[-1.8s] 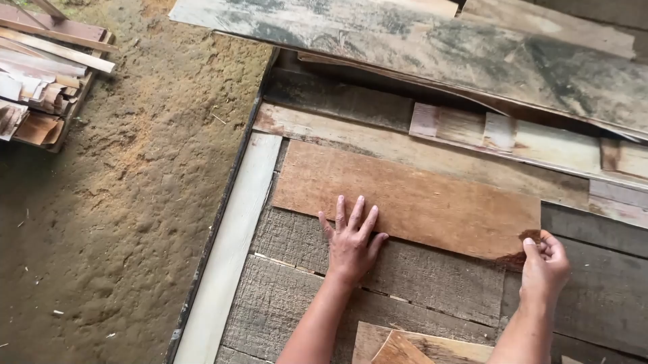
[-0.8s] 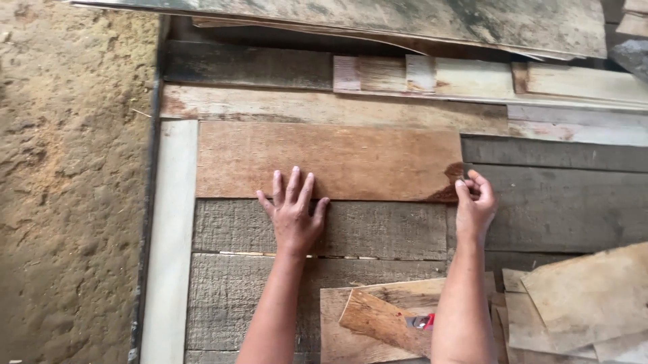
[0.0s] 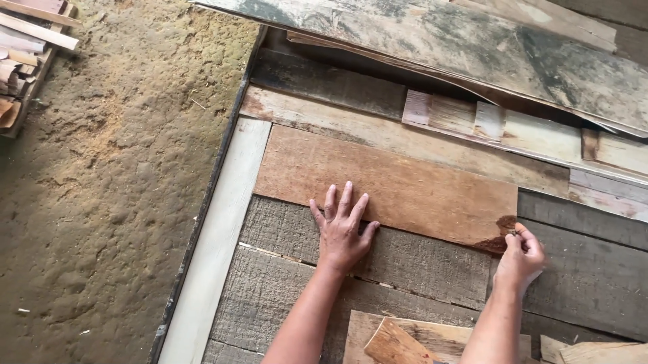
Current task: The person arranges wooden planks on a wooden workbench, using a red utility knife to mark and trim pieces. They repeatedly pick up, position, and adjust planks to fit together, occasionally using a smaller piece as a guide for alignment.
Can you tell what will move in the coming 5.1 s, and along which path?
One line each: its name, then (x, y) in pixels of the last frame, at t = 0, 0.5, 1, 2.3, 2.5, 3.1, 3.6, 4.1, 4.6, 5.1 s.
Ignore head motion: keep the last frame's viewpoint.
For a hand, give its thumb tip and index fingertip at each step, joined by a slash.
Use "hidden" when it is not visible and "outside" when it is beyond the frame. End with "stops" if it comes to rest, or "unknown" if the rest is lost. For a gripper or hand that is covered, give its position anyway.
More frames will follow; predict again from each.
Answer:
narrow wooden guide strip: (405, 349) (405, 349) (405, 349) outside outside outside outside outside (607, 360) (515, 245)
red utility knife: outside outside outside outside outside outside outside outside outside (496, 287)
pale speckled veneer sheet: (435, 342) (435, 342) (435, 342) outside outside outside outside outside outside outside
left hand: (376, 225)/(367, 196) (377, 226)/(368, 197) (377, 224)/(368, 197) (393, 324)/(393, 300) (386, 321)/(384, 299) (377, 343)/(356, 321) (362, 332)/(351, 327) (331, 343)/(337, 341) (465, 311)/(460, 304) (396, 235)/(386, 227)
right hand: (510, 238)/(519, 226) (507, 237)/(519, 228) (504, 236)/(512, 227) outside/(429, 348) outside outside outside outside (600, 344)/(593, 350) (518, 239)/(525, 238)

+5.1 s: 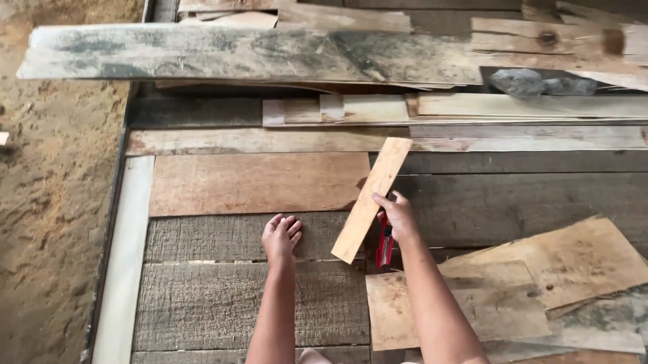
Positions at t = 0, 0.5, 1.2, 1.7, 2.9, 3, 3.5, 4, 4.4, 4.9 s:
reddish-brown veneer plank: (259, 183) (265, 187) (243, 262) (228, 274) (222, 290) stops
narrow wooden guide strip: (372, 199) (376, 203) (361, 227) (311, 284) (313, 286) (313, 285) stops
red utility knife: (385, 241) (391, 244) (389, 268) (341, 321) hidden hidden hidden hidden outside (343, 350)
left hand: (284, 219)/(280, 216) (286, 213)/(282, 213) (267, 285)/(264, 281) (262, 301)/(265, 299) (297, 302)/(305, 273) (298, 303)/(306, 274) (303, 306)/(310, 276) (310, 309)/(312, 274) (310, 311)/(311, 273) (311, 315)/(315, 272)
right hand: (372, 194)/(390, 193) (380, 201)/(388, 195) (371, 222)/(375, 218) (317, 276)/(321, 267) (338, 317)/(353, 296) (334, 317)/(349, 296) (333, 325)/(341, 307) (311, 338)/(333, 313) (335, 326)/(347, 309) (345, 316)/(344, 310)

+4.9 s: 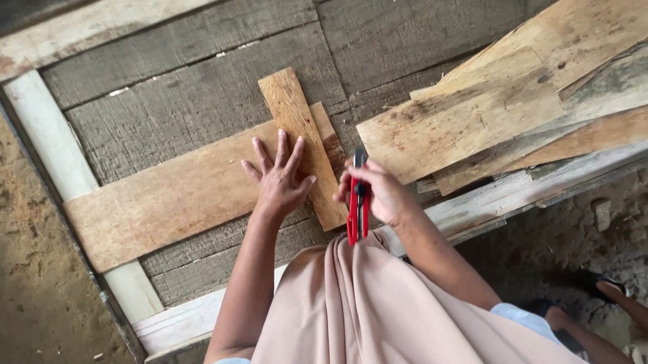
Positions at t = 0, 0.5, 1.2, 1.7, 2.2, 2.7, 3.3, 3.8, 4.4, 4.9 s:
red utility knife: (357, 199) (386, 153) (367, 142) (357, 166) (335, 186) (376, 126) (336, 162) (332, 163) (352, 212) (351, 217)
right hand: (349, 167)/(347, 163) (384, 122)/(383, 120) (361, 115)/(359, 116) (341, 158)/(350, 147) (319, 200)/(335, 174) (369, 94)/(370, 95) (316, 133)/(325, 127) (307, 132)/(317, 124) (330, 171)/(339, 163) (343, 209)/(347, 198)

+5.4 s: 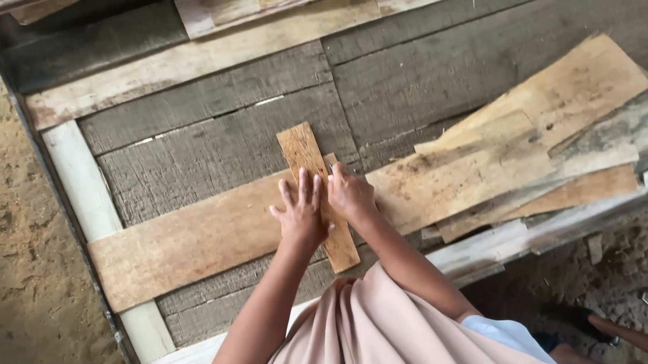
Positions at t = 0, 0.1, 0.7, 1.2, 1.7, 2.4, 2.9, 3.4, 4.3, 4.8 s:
narrow wooden guide strip: (319, 197) (318, 198) (321, 198) (318, 196) (319, 198) (317, 196) (318, 198) (318, 197) (317, 189) (358, 201)
red utility knife: (339, 186) (336, 185) (351, 221) (366, 253) (336, 184) (361, 251) (333, 181) (348, 217) (335, 257) (335, 257)
left hand: (332, 227)/(317, 180) (332, 226)/(317, 179) (328, 223)/(317, 179) (329, 224)/(316, 178) (331, 222)/(317, 179) (328, 223)/(316, 177) (329, 223)/(317, 179) (327, 223)/(315, 179) (260, 229)/(248, 208) (237, 254)/(227, 264)
right hand: (331, 179)/(339, 175) (330, 178)/(337, 172) (344, 213)/(350, 203) (357, 239)/(365, 236) (330, 178)/(336, 173) (352, 237)/(358, 232) (329, 174)/(335, 168) (341, 210)/(347, 205) (309, 239)/(313, 201) (313, 230)/(305, 202)

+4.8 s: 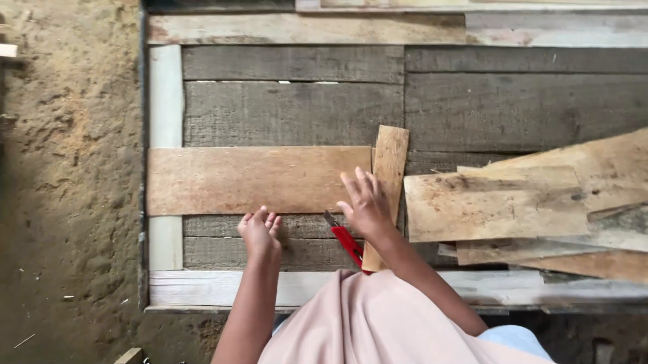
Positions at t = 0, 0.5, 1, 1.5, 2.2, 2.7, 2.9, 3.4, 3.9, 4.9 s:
reddish-brown veneer plank: (259, 180) (241, 163) (262, 99) (311, 84) (295, 76) stops
left hand: (264, 206)/(250, 215) (256, 185)/(251, 195) (271, 132)/(272, 130) (302, 114)/(302, 131) (290, 109)/(269, 88) (284, 79)/(260, 57) (286, 67)/(264, 44) (287, 67)/(267, 45) (286, 69)/(265, 47) (229, 76)/(197, 72)
right hand: (341, 206)/(343, 177) (344, 204)/(345, 180) (399, 119)/(413, 105) (409, 96)/(424, 87) (390, 94)/(411, 86) (388, 89)/(409, 76) stops

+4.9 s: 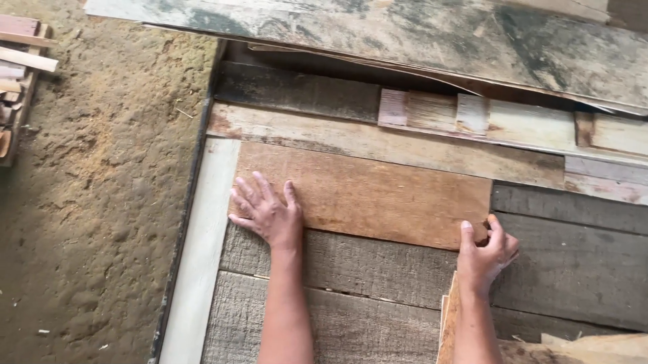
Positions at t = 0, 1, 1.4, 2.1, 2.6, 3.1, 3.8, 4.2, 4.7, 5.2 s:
narrow wooden guide strip: (450, 326) (450, 326) (450, 326) (454, 361) (404, 348) (324, 345) (341, 320) (369, 342) (373, 336) (373, 336)
pale speckled veneer sheet: (567, 354) (567, 354) (567, 354) (567, 354) (567, 354) (567, 354) (567, 354) (567, 354) (551, 356) (467, 327)
small veneer offcut: (443, 318) (443, 318) (443, 318) (443, 318) (441, 335) (412, 338) outside outside hidden hidden
left hand: (291, 184)/(257, 174) (333, 182)/(303, 160) (338, 180)/(305, 160) (422, 354)/(423, 339) (408, 360)/(408, 345) (320, 359)/(310, 332) (339, 340)/(324, 320) (407, 354)/(391, 340) (461, 363)/(457, 356) (373, 354)/(368, 341)
right hand: (466, 228)/(491, 218) (465, 227)/(490, 217) (463, 228)/(493, 216) outside/(469, 345) outside/(456, 362) outside outside outside outside outside

